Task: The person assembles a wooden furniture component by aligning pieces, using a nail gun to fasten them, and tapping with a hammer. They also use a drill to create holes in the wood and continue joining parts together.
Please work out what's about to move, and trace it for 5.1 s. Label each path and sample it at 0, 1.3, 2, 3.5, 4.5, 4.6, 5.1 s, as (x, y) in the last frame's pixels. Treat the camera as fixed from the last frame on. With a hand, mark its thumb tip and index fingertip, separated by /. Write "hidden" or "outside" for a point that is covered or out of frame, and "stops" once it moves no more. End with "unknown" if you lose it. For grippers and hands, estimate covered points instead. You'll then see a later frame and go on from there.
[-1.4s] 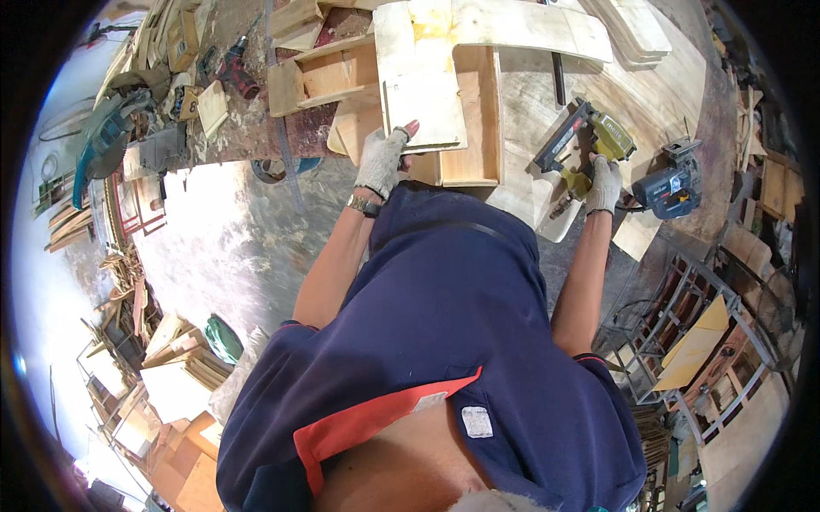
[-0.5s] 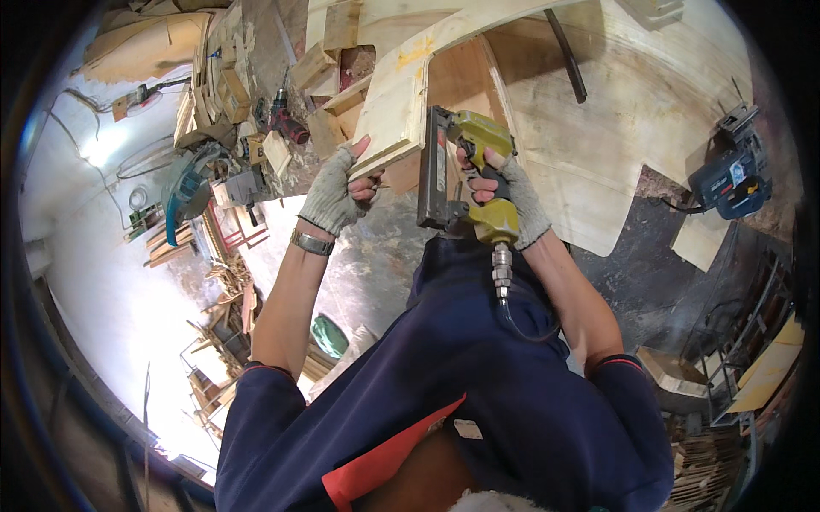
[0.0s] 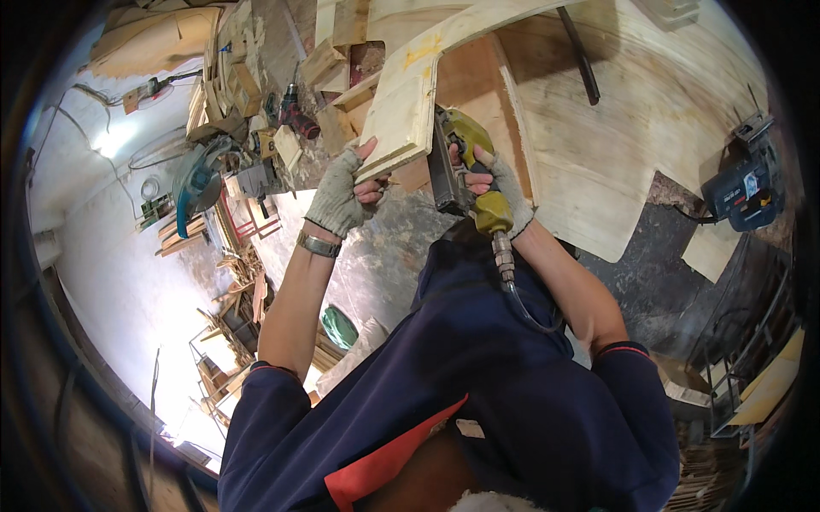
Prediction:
L-shaped plywood panel with yellow stain: (425, 46) (431, 43) (447, 45) (476, 38) (464, 39) stops
yellow-green pneumatic nail gun: (471, 166) (475, 175) (664, 163) (621, 177) stops
claw hammer with dark handle: (578, 49) (578, 49) (578, 49) (557, 132) (461, 128) (459, 146) (425, 124)
left hand: (364, 138)/(380, 153) (370, 139)/(383, 149) (448, 154)/(455, 153) (490, 144)/(491, 148) (473, 141)/(477, 145) stops
right hand: (478, 145)/(450, 143) (487, 155)/(469, 159) (669, 152)/(678, 162) (569, 173)/(573, 176) (505, 161)/(490, 132) (504, 164)/(490, 137) (477, 146)/(456, 112)

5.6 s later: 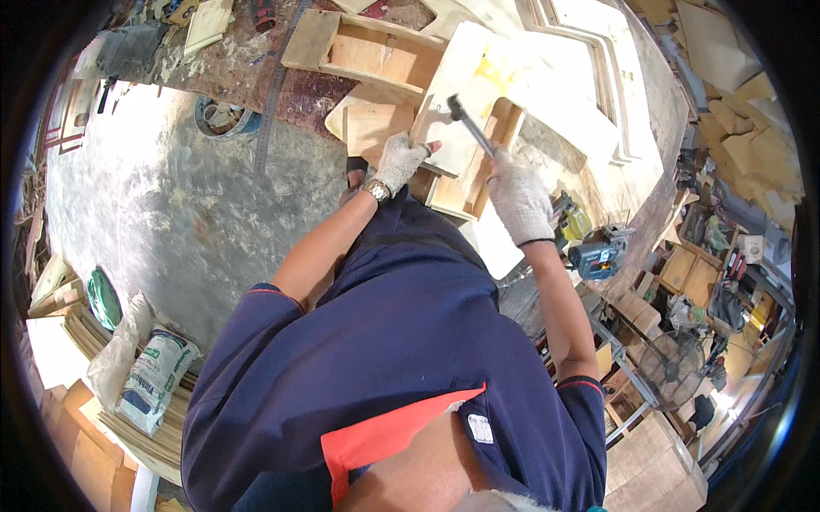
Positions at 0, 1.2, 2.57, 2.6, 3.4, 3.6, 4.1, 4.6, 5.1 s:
L-shaped plywood panel with yellow stain: (500, 77) (504, 79) (506, 83) (507, 84) (506, 82) (521, 82) (469, 68) (464, 71) (458, 86)
claw hammer with dark handle: (478, 133) (491, 141) (486, 161) (490, 165) (529, 184) stops
left hand: (438, 145)/(425, 148) (436, 141)/(424, 143) (433, 143)/(424, 147) (433, 143)/(423, 146) (423, 127)/(405, 94) (399, 115)/(371, 82) (287, 40)/(298, 23) (314, 28)/(324, 31) (318, 52)/(300, 15)
right hand: (495, 169)/(494, 136) (509, 177)/(512, 152) (493, 200)/(501, 172) (495, 200)/(503, 173) (453, 140)/(452, 146) (467, 160)/(475, 155) (487, 177)/(504, 149) (487, 192)/(496, 196) (471, 219)/(478, 217)

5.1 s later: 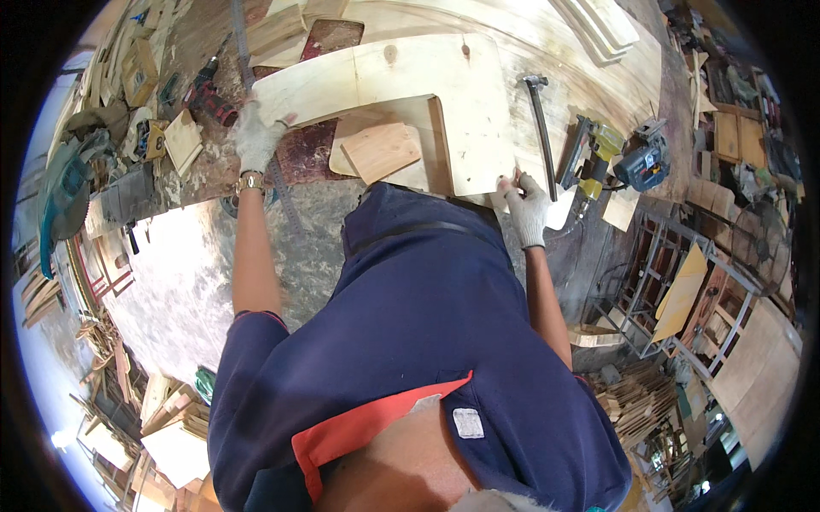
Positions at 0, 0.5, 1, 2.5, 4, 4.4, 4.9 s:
left hand: (289, 113)/(251, 94) (290, 128)/(276, 80) (269, 130)/(278, 75) (256, 136)/(271, 75) (258, 136)/(272, 77) (262, 133)/(281, 79) (277, 123)/(271, 86)
right hand: (506, 185)/(513, 179) (517, 191)/(518, 183) (515, 189)/(520, 183) (505, 188)/(502, 176) (503, 186)/(502, 179) (505, 180)/(506, 179) (524, 181)/(524, 179)

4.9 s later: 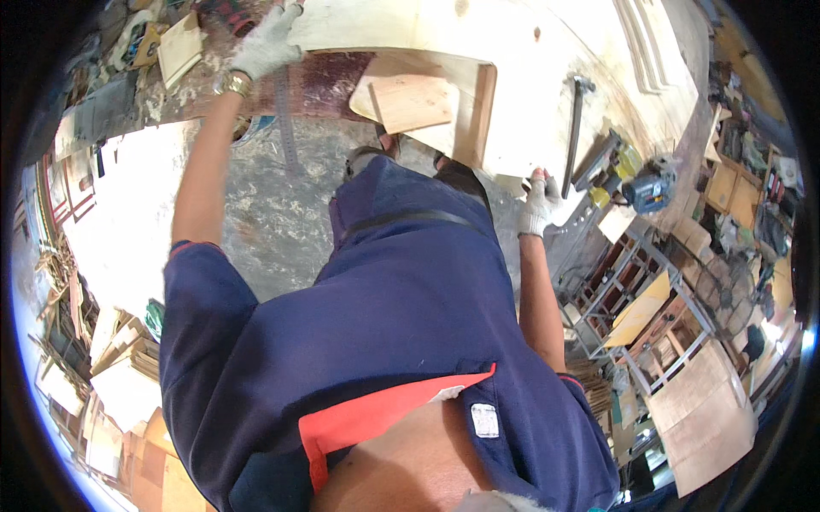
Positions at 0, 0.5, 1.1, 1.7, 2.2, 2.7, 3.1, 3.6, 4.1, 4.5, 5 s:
L-shaped plywood panel with yellow stain: (480, 31) (482, 36) (485, 33) (482, 34) (475, 36) (463, 30) (460, 32) (468, 43) stops
left hand: (296, 44)/(303, 2) (317, 54)/(302, 27) (304, 39)/(299, 25) (304, 38)/(295, 31) (308, 23)/(295, 22) (320, 18)/(306, 15) (315, 16)/(304, 9) (322, 52)/(335, 1) (314, 65)/(349, 1) (314, 69)/(348, 6) (309, 71)/(343, 9)
right hand: (540, 171)/(538, 168) (549, 170)/(546, 168) (549, 168)/(550, 167) (548, 167)/(550, 165) (515, 83)/(552, 81) (527, 99)/(568, 82) (534, 107)/(579, 88) (522, 112)/(579, 94) (518, 118)/(576, 96) (518, 118)/(577, 98) (510, 111)/(572, 93)

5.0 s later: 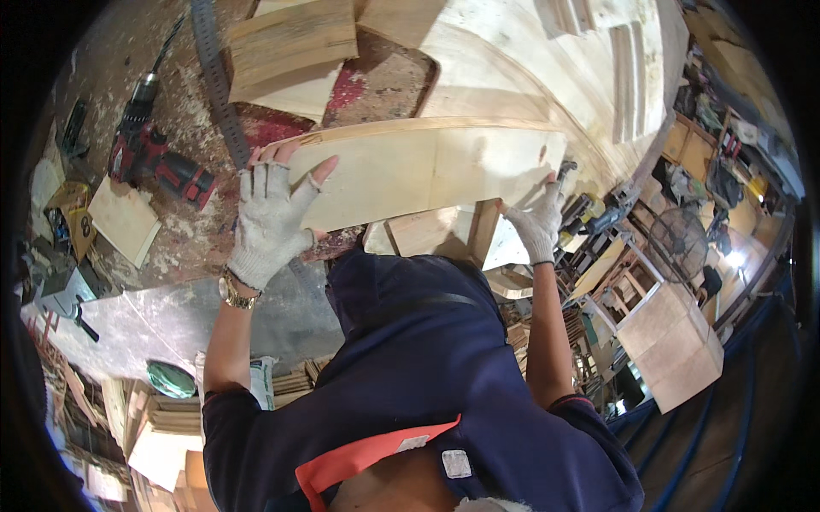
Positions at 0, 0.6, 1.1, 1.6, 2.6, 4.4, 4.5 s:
L-shaped plywood panel with yellow stain: (468, 164) (479, 138) (497, 151) (503, 162) (511, 172) (547, 174) (555, 170)
claw hammer with dark handle: (564, 173) (564, 173) (564, 173) (564, 173) (564, 173) (543, 186) (538, 179)
left hand: (314, 233)/(334, 156) (370, 222)/(395, 168) (471, 235)/(481, 206) (454, 238)/(462, 221) (460, 244)/(465, 225) (515, 245)/(498, 231) (520, 242)/(503, 229)
right hand: (499, 204)/(554, 176) (493, 189)/(545, 160) (523, 205)/(530, 185) (506, 231)/(507, 215) (501, 233)/(501, 216) (528, 215)/(539, 204) (528, 208)/(544, 196)

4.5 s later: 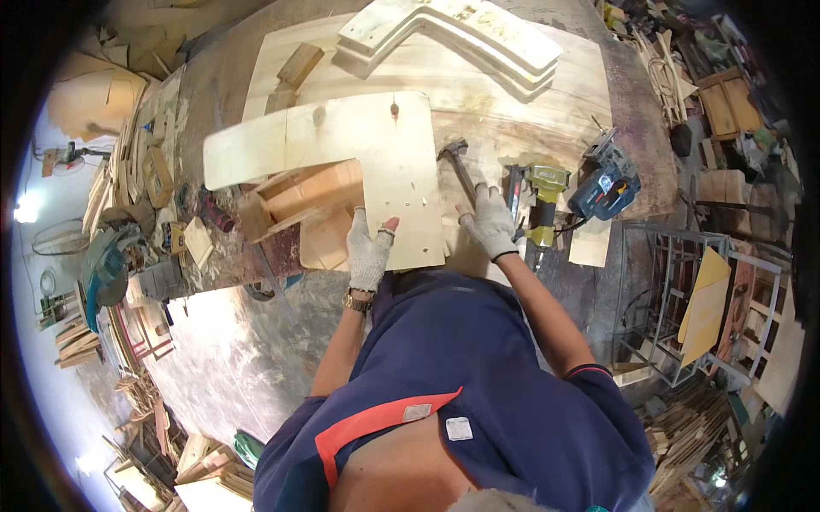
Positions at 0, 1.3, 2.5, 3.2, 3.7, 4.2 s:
L-shaped plywood panel with yellow stain: (366, 138) outside outside outside outside (457, 5)
claw hammer with dark handle: (466, 179) (550, 80) (566, 18) (533, 30) (544, 76) (485, 160)
left hand: (395, 217)/(380, 213) (501, 48)/(491, 58) (505, 43)/(497, 52) (505, 44)/(497, 52) (504, 40)/(497, 50) (421, 58)/(410, 74)
right hand: (464, 210)/(480, 191) (548, 99)/(548, 109) (549, 35)/(550, 44) (532, 46)/(538, 57) (530, 91)/(530, 104) (486, 178)/(488, 184)

